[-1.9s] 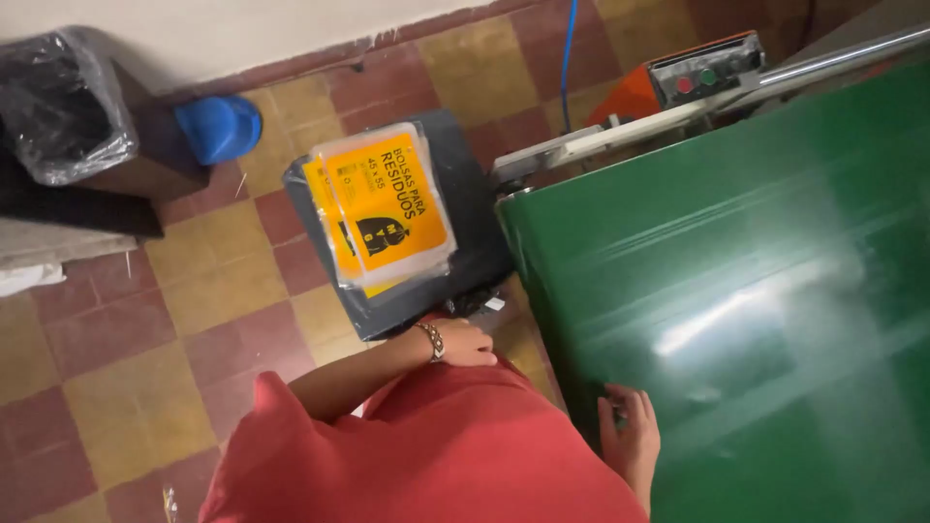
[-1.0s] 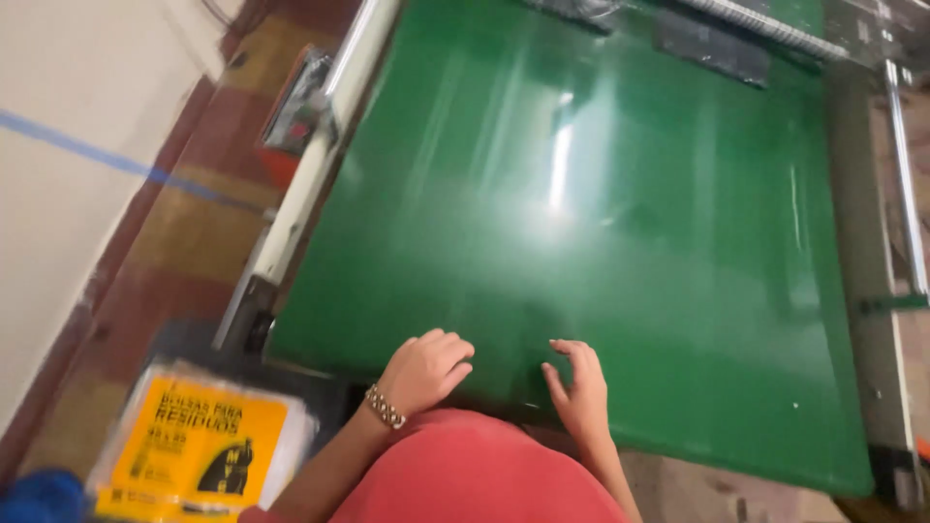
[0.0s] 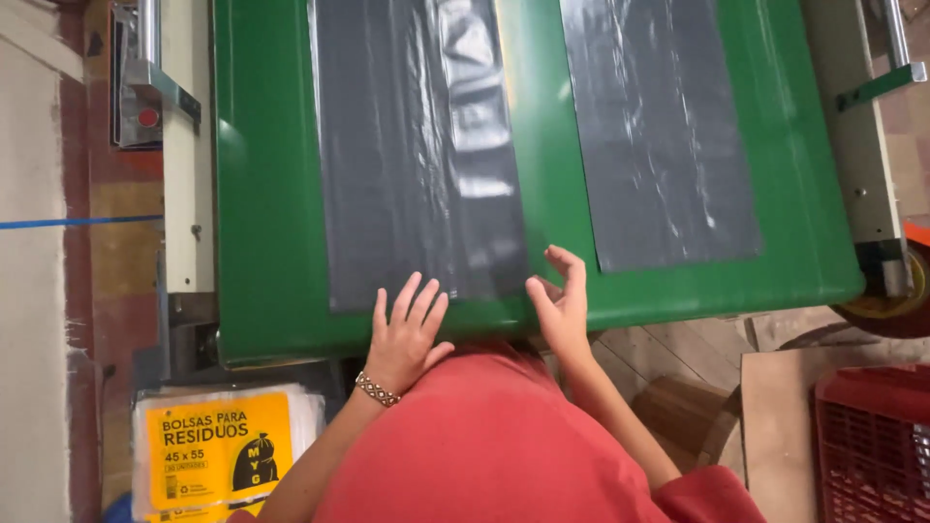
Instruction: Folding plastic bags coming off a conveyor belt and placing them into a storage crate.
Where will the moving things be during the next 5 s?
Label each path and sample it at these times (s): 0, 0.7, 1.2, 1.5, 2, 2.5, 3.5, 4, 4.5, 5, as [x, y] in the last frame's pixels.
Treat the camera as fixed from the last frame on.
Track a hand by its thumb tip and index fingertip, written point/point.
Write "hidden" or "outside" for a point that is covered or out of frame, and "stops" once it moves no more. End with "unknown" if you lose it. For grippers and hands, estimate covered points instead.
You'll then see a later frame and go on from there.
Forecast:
dark gray plastic bag: [418, 153] [421, 181] [417, 189] [413, 183] [404, 184] [402, 161] [394, 191] [402, 193] [398, 197] [433, 240]
left hand: [452, 345]/[445, 296] [359, 322]/[368, 312] [341, 326]/[352, 323] [322, 350]/[340, 326] [308, 197]/[301, 188] [306, 94]/[294, 90] [243, 175]/[299, 179] [389, 198]/[372, 155] [351, 264]/[331, 214] [403, 220]/[416, 252]
right hand: [529, 282]/[552, 252] [541, 257]/[541, 244] [531, 303]/[509, 289] [533, 320]/[493, 310] [542, 198]/[555, 202] [482, 100]/[489, 104] [475, 203]/[468, 203] [415, 221]/[408, 175] [450, 194]/[476, 141] [439, 295]/[425, 282]

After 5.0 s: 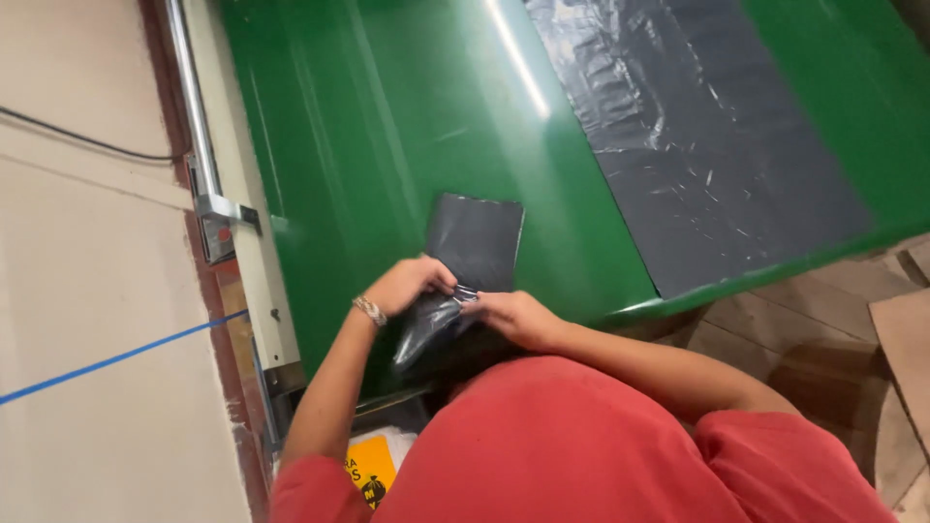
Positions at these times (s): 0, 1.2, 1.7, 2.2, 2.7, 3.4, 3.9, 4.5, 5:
dark gray plastic bag: [465, 269] [463, 244] stops
dark gray plastic bag: [695, 123] [667, 116] [680, 137] [626, 144] [630, 145] [635, 164] [652, 156] [679, 181] [705, 166]
left hand: [433, 259]/[454, 284] [719, 297]/[693, 249] [662, 239]/[656, 236] [560, 72]/[546, 74] [645, 91]/[631, 95] [555, 169]/[549, 159] [625, 218]/[622, 212] [682, 142]/[653, 163] [692, 130]/[682, 124]
right hand: [484, 318]/[468, 309] [816, 187]/[835, 184] [888, 186]/[858, 164] [713, 42]/[718, 41] [678, 39]/[681, 25] [765, 142]/[768, 137] [693, 207]/[672, 170] [727, 192]/[718, 189] [731, 196]/[737, 190]

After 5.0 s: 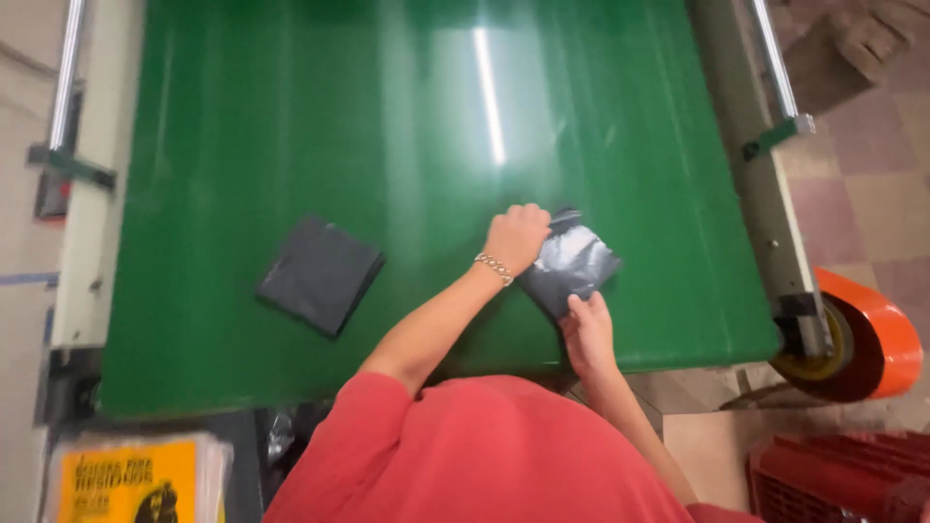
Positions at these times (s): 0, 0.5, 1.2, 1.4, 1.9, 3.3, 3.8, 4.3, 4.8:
dark gray plastic bag: [320, 276] [332, 306] hidden hidden hidden hidden hidden hidden hidden
dark gray plastic bag: [570, 263] [361, 265] [324, 274] [323, 298] outside outside outside outside outside
left hand: [548, 232]/[540, 224] [321, 249]/[304, 243] [324, 255]/[304, 227] [331, 276]/[327, 255] [573, 514]/[589, 496] outside outside outside outside
right hand: [571, 298]/[576, 294] [379, 287]/[407, 250] [341, 291]/[376, 242] [308, 307]/[360, 232] outside/[570, 515] outside outside outside outside

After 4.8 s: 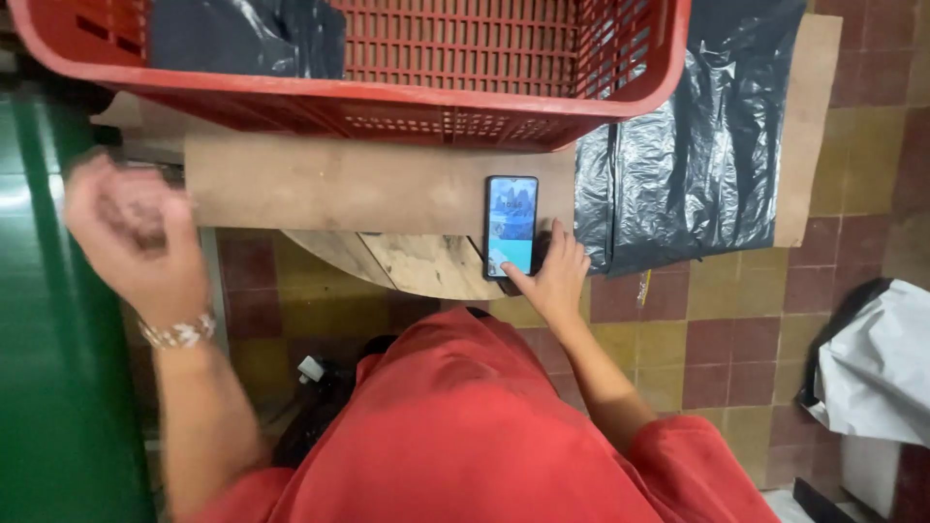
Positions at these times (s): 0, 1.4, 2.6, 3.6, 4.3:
left hand: [167, 195]/[103, 162] outside/[361, 511] [347, 484]/[325, 471] [107, 464]/[85, 456] [44, 452]/outside
right hand: [504, 261]/[558, 221] [526, 273]/[505, 258] [454, 390]/[446, 390] [500, 207]/[490, 176] outside

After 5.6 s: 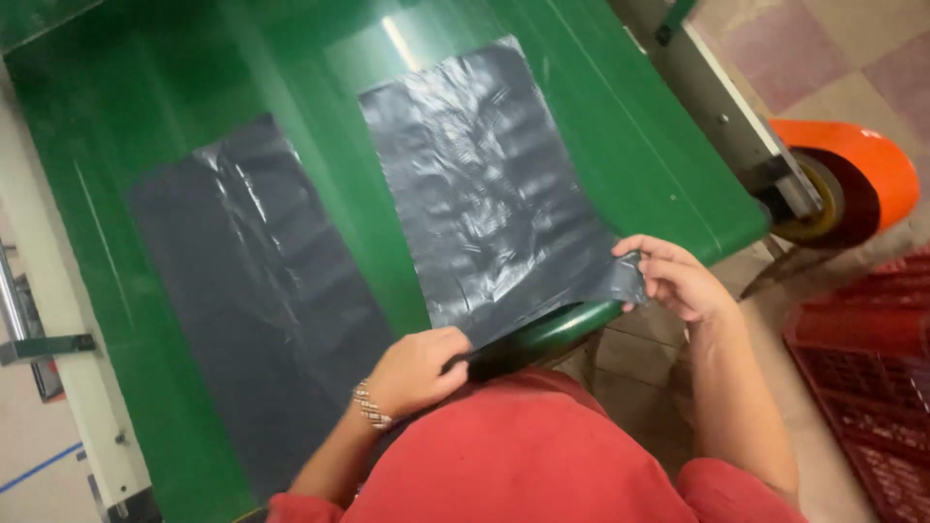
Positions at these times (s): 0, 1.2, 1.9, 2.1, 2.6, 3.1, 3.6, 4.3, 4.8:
dark gray plastic bag: [487, 200] [490, 194] [492, 225] [499, 219] [497, 221] [529, 218] [540, 211] stops
dark gray plastic bag: [262, 305] [262, 305] [262, 305] [262, 305] [262, 305] [262, 305] [262, 305] [341, 281] [340, 274]
left hand: [464, 366]/[464, 359] [483, 166]/[476, 164] [405, 237]/[386, 225] [491, 226]/[472, 186] [467, 282]/[453, 254] [465, 191]/[492, 232] [506, 214]/[476, 204] [348, 416]/[325, 400] [319, 457]/[269, 423]
right hand: [636, 269]/[614, 251] [510, 111]/[513, 95] [570, 224]/[563, 215] [498, 221]/[488, 183] [525, 207]/[520, 168] [546, 265]/[535, 262] [582, 247]/[588, 238] [368, 391]/[343, 365] [321, 367]/[321, 367]

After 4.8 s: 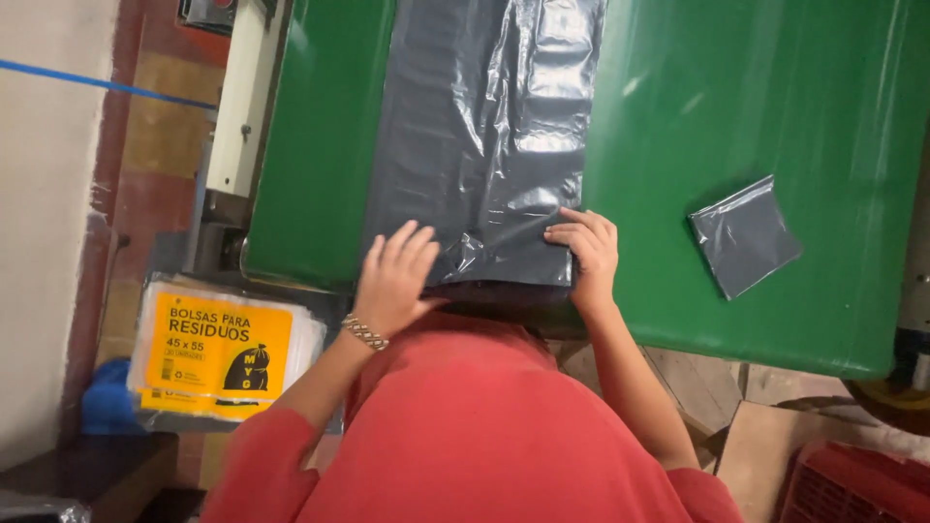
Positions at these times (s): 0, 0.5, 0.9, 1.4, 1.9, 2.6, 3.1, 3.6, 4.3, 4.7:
dark gray plastic bag: [484, 142] [495, 51] [492, 38] [495, 27] [486, 43] [488, 65] [507, 115] [518, 115] [732, 217] [713, 216]
left hand: [438, 304]/[437, 245] [388, 54]/[397, 37] outside outside outside [424, 90]/[415, 94] [488, 73]/[483, 119] [520, 69]/[509, 55] [764, 192]/[744, 183] [743, 207]/[728, 185]
right hand: [548, 239]/[544, 237] [589, 115]/[592, 97] outside outside [576, 44]/[577, 33] [483, 124]/[471, 75] [502, 168]/[496, 165] [542, 134]/[538, 130] [783, 252]/[838, 253] [763, 256]/[814, 247]

